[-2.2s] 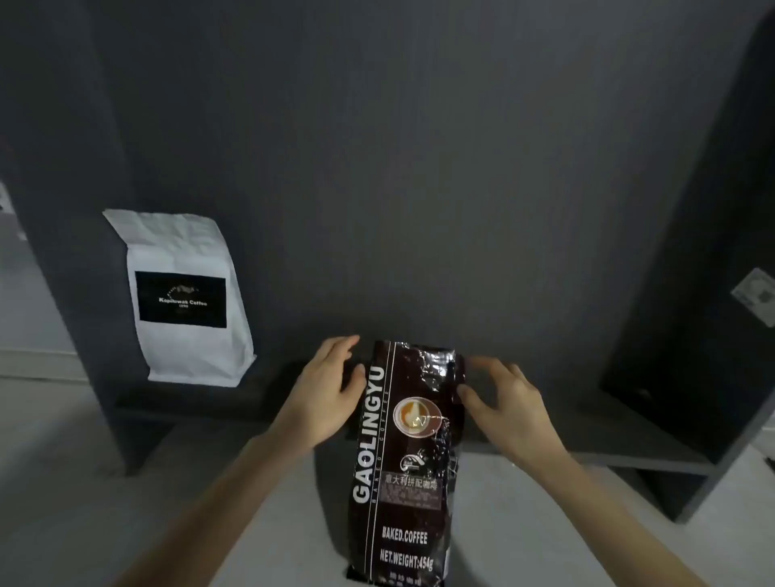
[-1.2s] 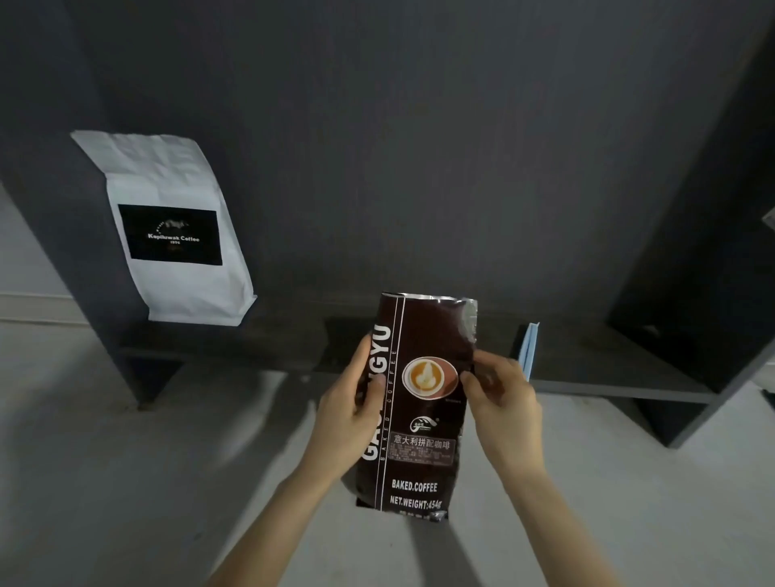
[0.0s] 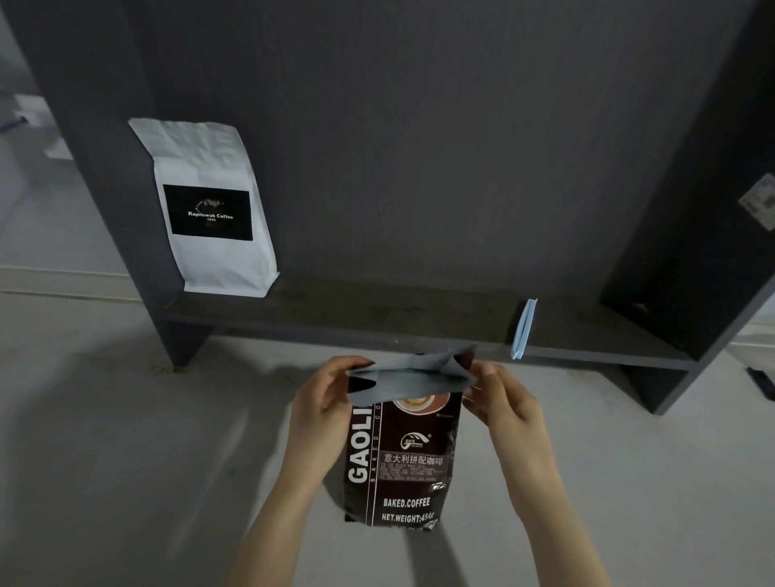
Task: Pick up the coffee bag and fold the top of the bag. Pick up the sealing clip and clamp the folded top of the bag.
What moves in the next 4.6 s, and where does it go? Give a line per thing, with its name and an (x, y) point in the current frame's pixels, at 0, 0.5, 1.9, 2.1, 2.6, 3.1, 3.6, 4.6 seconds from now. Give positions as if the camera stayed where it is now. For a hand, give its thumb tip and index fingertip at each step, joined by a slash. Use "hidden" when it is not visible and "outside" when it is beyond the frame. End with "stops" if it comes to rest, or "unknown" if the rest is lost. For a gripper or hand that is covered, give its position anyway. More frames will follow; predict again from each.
dark brown coffee bag: (406, 445) (403, 451) (413, 426) (411, 424) (412, 427) (410, 423) (412, 420) (414, 425)
light blue sealing clip: (524, 328) (524, 328) (524, 328) (524, 328) (524, 328) (524, 328) (527, 318) (439, 377)
left hand: (350, 389)/(376, 369) (363, 384)/(380, 373) (373, 396)/(378, 371) (371, 398)/(373, 371) (376, 396)/(376, 380) (371, 394)/(378, 376) (371, 394)/(381, 382) (378, 388)/(389, 374)
right hand: (480, 362)/(456, 366) (463, 382)/(450, 380) (455, 402)/(452, 388) (454, 406)/(450, 389) (455, 404)/(451, 405) (534, 354)/(529, 367) (517, 342)/(513, 351) (491, 409)/(488, 389)

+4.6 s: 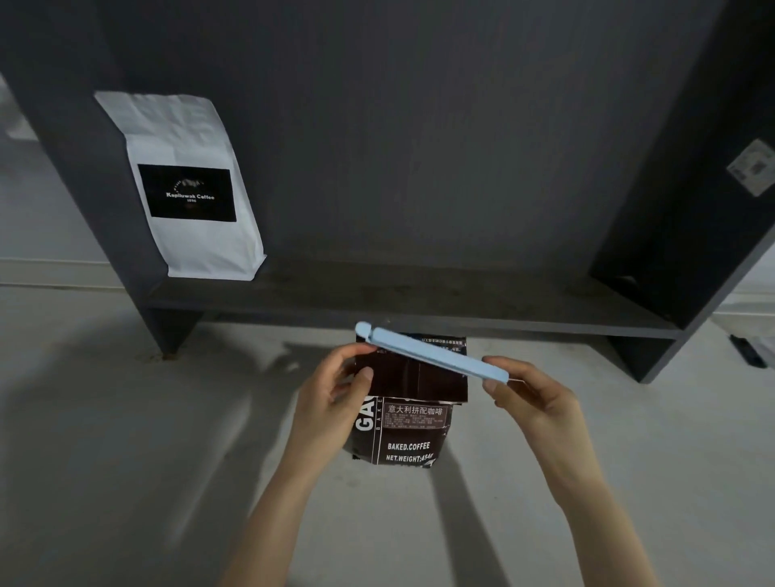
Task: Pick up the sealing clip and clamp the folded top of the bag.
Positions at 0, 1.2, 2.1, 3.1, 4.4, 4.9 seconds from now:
dark brown coffee bag: (407, 401) (406, 402) (407, 402) (402, 405) (399, 412) (400, 415)
light blue sealing clip: (431, 353) (427, 385) (514, 329) (409, 356) (404, 367) (406, 373)
left hand: (369, 366)/(380, 351) (348, 351)/(378, 358) (368, 373)/(372, 346) (367, 367)/(336, 318) (358, 365)/(357, 351) (362, 368)/(354, 359)
right hand: (483, 382)/(479, 363) (459, 408)/(452, 390) (582, 377)/(556, 350) (465, 363)/(460, 345) (367, 357)/(360, 335) (366, 361)/(359, 341)

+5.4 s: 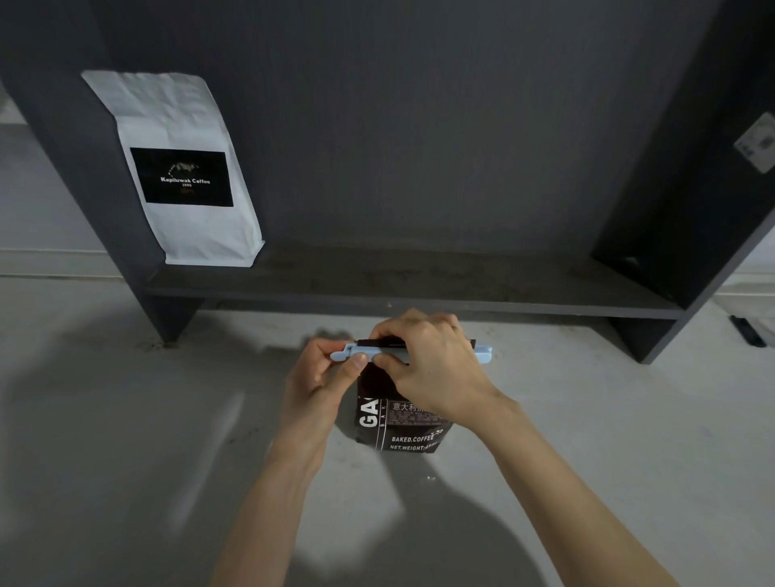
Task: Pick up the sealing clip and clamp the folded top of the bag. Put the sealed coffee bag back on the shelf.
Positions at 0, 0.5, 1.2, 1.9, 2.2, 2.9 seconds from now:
dark brown coffee bag: (406, 398) (407, 398) (410, 383) (405, 372) (378, 294) (300, 183)
light blue sealing clip: (412, 355) (412, 353) (411, 330) (405, 311) (377, 228) (292, 118)
left hand: (364, 353)/(353, 351) (362, 350)/(358, 342) (371, 377)/(361, 329) (372, 403)/(364, 363) (347, 330)/(336, 292) (271, 214)/(267, 182)
right hand: (372, 345)/(363, 329) (371, 342)/(367, 323) (467, 369)/(467, 344) (443, 399)/(439, 364) (420, 327)/(417, 292) (339, 208)/(335, 183)

